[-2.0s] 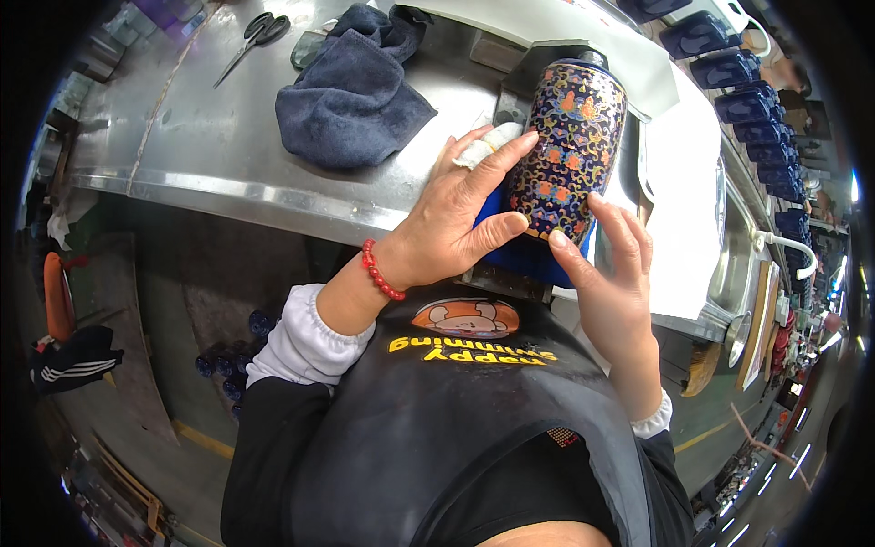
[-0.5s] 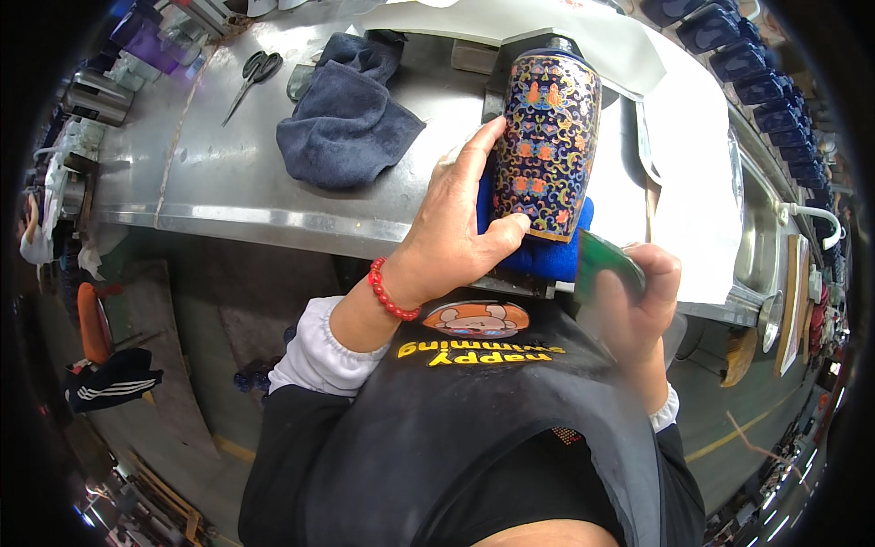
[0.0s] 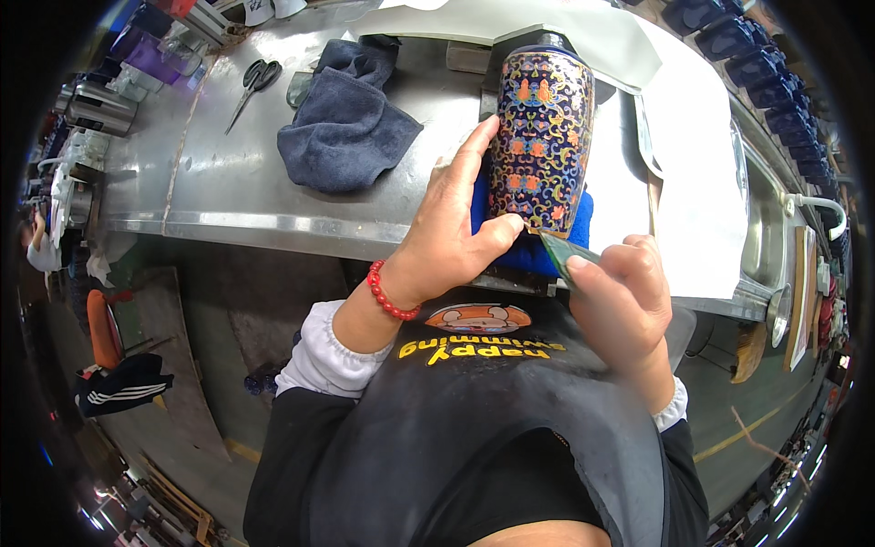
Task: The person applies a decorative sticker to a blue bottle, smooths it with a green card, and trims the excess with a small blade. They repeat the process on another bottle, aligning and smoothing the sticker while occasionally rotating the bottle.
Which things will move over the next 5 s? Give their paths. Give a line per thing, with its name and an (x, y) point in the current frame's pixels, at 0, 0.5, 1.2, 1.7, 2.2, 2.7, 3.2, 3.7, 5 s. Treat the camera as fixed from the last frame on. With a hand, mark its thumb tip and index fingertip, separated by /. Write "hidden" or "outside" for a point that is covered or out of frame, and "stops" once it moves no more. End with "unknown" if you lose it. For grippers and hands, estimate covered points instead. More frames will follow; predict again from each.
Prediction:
green scraper card: (567, 256) (562, 253) (559, 252) (558, 253) (557, 247) (587, 249) (583, 248) (581, 250) hidden
left hand: (514, 220)/(490, 122) (510, 221)/(489, 121) (510, 222)/(490, 120) (510, 220)/(493, 119) (518, 226)/(494, 119) (503, 218)/(486, 123) (500, 215)/(484, 126) (502, 216)/(485, 128) (538, 223)/(488, 124)
right hand: (576, 284)/(572, 262) (571, 295)/(561, 259) (563, 300)/(555, 260) (568, 298)/(552, 261) (569, 294)/(552, 255) (591, 251)/(589, 223) (588, 249)/(583, 225) (588, 253)/(582, 229) (582, 268)/(553, 234)

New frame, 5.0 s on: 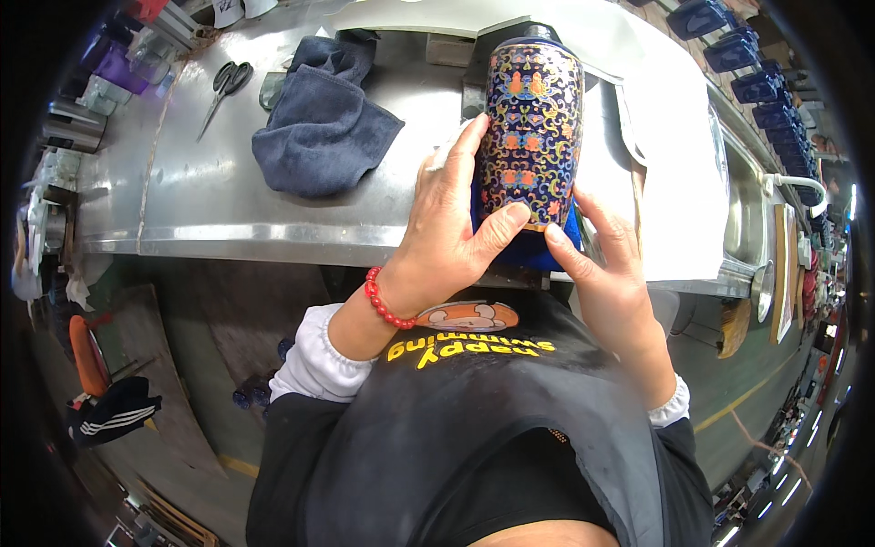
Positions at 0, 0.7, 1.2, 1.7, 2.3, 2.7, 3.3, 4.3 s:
green scraper card: hidden (583, 242) (574, 237) (585, 238) (601, 225) (591, 224) (556, 222) hidden
left hand: (533, 218)/(476, 119) (537, 241)/(482, 114) (519, 250)/(487, 140) (510, 241)/(528, 189) (500, 226)/(519, 166) (498, 243)/(531, 237) (505, 230)/(513, 166) (497, 240)/(523, 242)
right hand: (574, 260)/(546, 228) (566, 260)/(551, 227) (557, 255)/(537, 225) (564, 259)/(549, 232) (582, 227)/(604, 199) (578, 230)/(594, 198) (556, 229)/(572, 195) (590, 233)/(610, 186)

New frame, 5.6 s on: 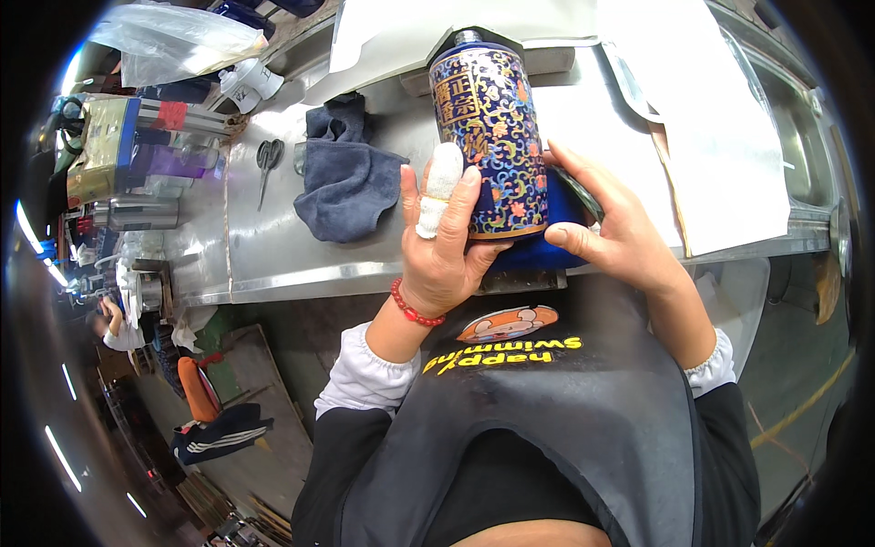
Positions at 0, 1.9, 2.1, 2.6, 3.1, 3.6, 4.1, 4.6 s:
green scraper card: (577, 196) (540, 277) (541, 250) (593, 223) hidden hidden hidden hidden
left hand: (513, 241)/(479, 174) (501, 233)/(464, 134) (505, 234)/(467, 136) (505, 237)/(459, 149) (500, 233)/(450, 147) unknown
right hand: (543, 236)/(551, 141) (565, 274)/(549, 260) (564, 272)/(550, 260) (584, 233)/(561, 203) (576, 249)/(521, 228) (576, 245)/(517, 230) (578, 246)/(519, 230) (576, 241)/(533, 226)

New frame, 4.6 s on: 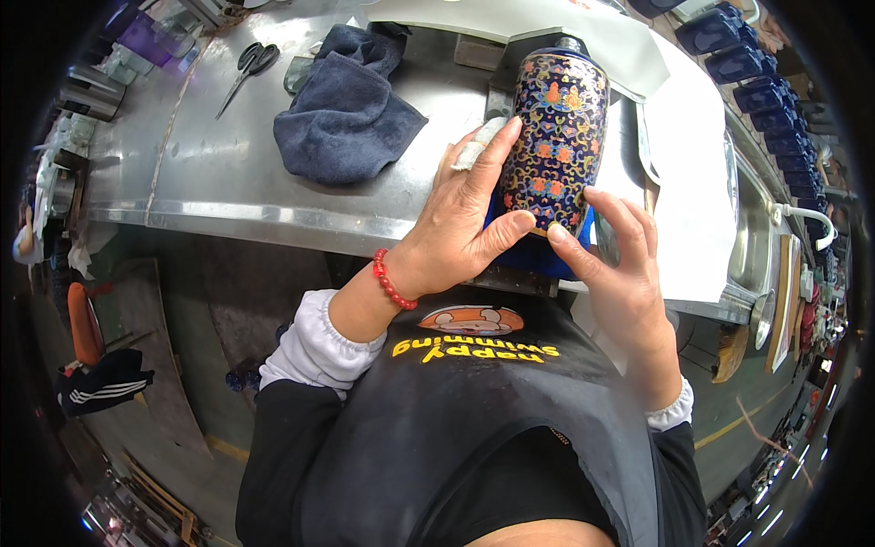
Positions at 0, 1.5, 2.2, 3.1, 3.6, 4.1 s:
green scraper card: hidden hidden (620, 224) (586, 249) stops
left hand: (538, 226)/(511, 117) (522, 210)/(506, 113) stops
right hand: (576, 258)/(554, 234) (593, 243)/(567, 200) (609, 238)/(615, 191) (593, 244)/(591, 213) stops

